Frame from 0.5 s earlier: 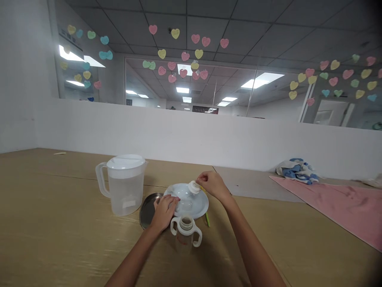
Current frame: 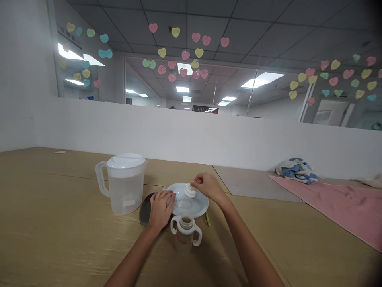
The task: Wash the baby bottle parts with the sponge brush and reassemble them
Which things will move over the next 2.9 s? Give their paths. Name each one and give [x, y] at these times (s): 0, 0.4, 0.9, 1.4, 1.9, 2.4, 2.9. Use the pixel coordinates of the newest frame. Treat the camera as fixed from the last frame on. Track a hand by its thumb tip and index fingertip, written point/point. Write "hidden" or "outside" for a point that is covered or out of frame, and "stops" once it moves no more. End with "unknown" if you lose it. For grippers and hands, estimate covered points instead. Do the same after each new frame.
white bottle screw ring: [190, 191] [190, 192] [191, 192] [185, 196] [178, 194] [178, 197] [175, 197]
clear silicone bottle nipple: [191, 187] [191, 187] [192, 187] [186, 191] [179, 193] [180, 194] [189, 189]
left hand: [174, 196]/[177, 196] [174, 198]/[176, 198] [177, 201]/[182, 204] [179, 200]/[178, 190] [181, 201]/[179, 190] [180, 204]/[179, 190] [177, 202]/[175, 190]
right hand: [193, 184]/[193, 185] [193, 184]/[193, 185] [193, 184]/[193, 186] [185, 190]/[186, 190] [175, 198]/[175, 191] [181, 193]/[178, 190] [184, 184]/[186, 186]

